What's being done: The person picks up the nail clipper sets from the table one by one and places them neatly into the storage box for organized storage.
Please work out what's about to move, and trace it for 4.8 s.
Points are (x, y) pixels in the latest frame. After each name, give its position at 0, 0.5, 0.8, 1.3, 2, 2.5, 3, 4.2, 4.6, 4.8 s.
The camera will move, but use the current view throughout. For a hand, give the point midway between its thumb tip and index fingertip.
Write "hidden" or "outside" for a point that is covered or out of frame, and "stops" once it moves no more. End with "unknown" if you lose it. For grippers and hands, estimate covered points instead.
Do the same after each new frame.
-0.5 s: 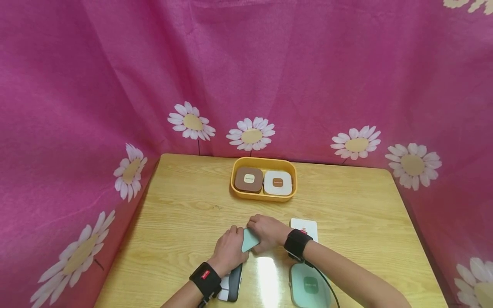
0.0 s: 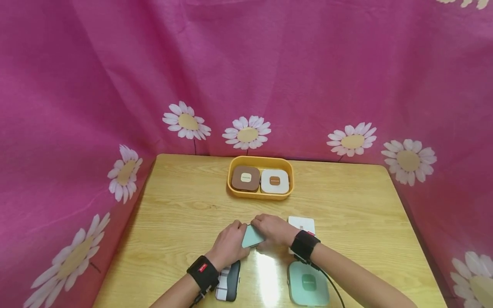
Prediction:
small pale green rectangular nail clipper case: (251, 236) (254, 225) (260, 218) (266, 208) (277, 197) (282, 191) (284, 187) (274, 175) stops
left hand: (251, 233) (254, 221) (259, 214) (266, 206) (246, 182) (236, 180) stops
right hand: (257, 232) (260, 223) (265, 216) (272, 208) (283, 198) (287, 191) (288, 187) (279, 177) (277, 174) (276, 173)

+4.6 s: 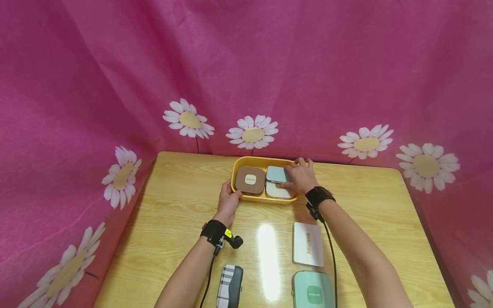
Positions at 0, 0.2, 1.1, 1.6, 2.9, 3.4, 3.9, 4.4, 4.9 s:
plaid nail clipper case with dark trim: (230, 287) (230, 287) (230, 287) (230, 287) (235, 282) (238, 280) (237, 276) (239, 265) (246, 244)
left hand: (241, 184) (240, 185) (241, 187) (238, 198) (242, 278) (237, 273) (237, 273) (238, 265) (247, 243)
right hand: (283, 176) (282, 175) (285, 180) (264, 211) (239, 270) (238, 273) (239, 271) (244, 259) (252, 239)

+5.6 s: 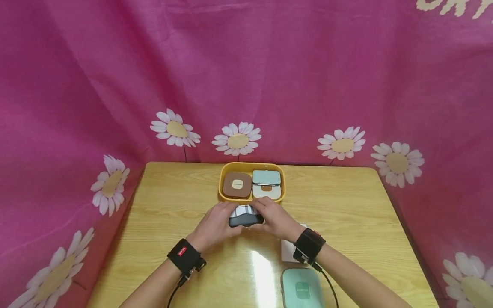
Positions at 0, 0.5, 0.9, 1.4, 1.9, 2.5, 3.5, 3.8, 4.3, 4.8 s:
plaid nail clipper case with dark trim: (246, 216) (256, 205) (263, 199) (264, 192) (264, 188) (264, 188) (264, 190) stops
left hand: (246, 214) (254, 205) (259, 199) (262, 193) (260, 188) (262, 189) (257, 189) (253, 181) (231, 172) (226, 184)
right hand: (252, 214) (261, 204) (267, 200) (272, 193) (270, 189) (271, 190) (270, 191) (271, 188) (290, 194) (304, 219)

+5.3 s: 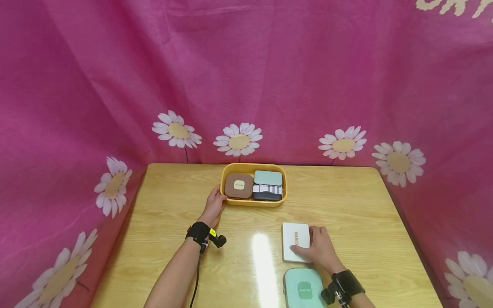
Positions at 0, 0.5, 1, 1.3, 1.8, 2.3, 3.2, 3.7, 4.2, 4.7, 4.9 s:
white rectangular manicure set box: (297, 242) (295, 242) (294, 241) (291, 239) (294, 230) (296, 221) (276, 195) (263, 187) (252, 182) (245, 180) (241, 178)
right hand: (300, 233) (298, 237) (295, 239) (292, 241) unknown

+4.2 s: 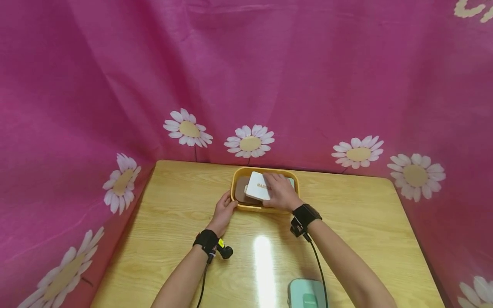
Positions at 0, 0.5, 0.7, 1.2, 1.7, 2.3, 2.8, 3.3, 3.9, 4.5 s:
white rectangular manicure set box: (262, 187) (254, 183) (251, 181) (248, 185) (248, 189) (247, 189) (249, 190) (249, 185) (248, 186) (248, 180)
right hand: (265, 185) (257, 182) (254, 181) (250, 184) (249, 188) (248, 189) (255, 191) (254, 186) (249, 187) (249, 180)

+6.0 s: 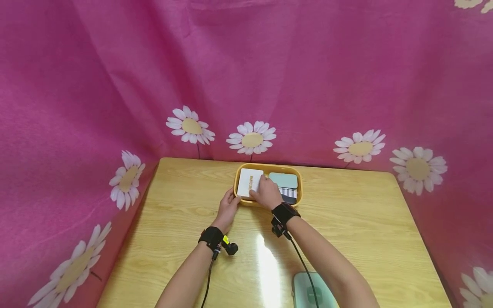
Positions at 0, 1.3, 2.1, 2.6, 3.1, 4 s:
large mint green rounded manicure case: (313, 293) (313, 293) (311, 297) (310, 296) (311, 293) (310, 241)
left hand: (242, 189) (301, 268) (312, 291) (313, 290) (314, 287) (290, 224)
right hand: (259, 184) (310, 274) (310, 290) (310, 291) (310, 287) (312, 239)

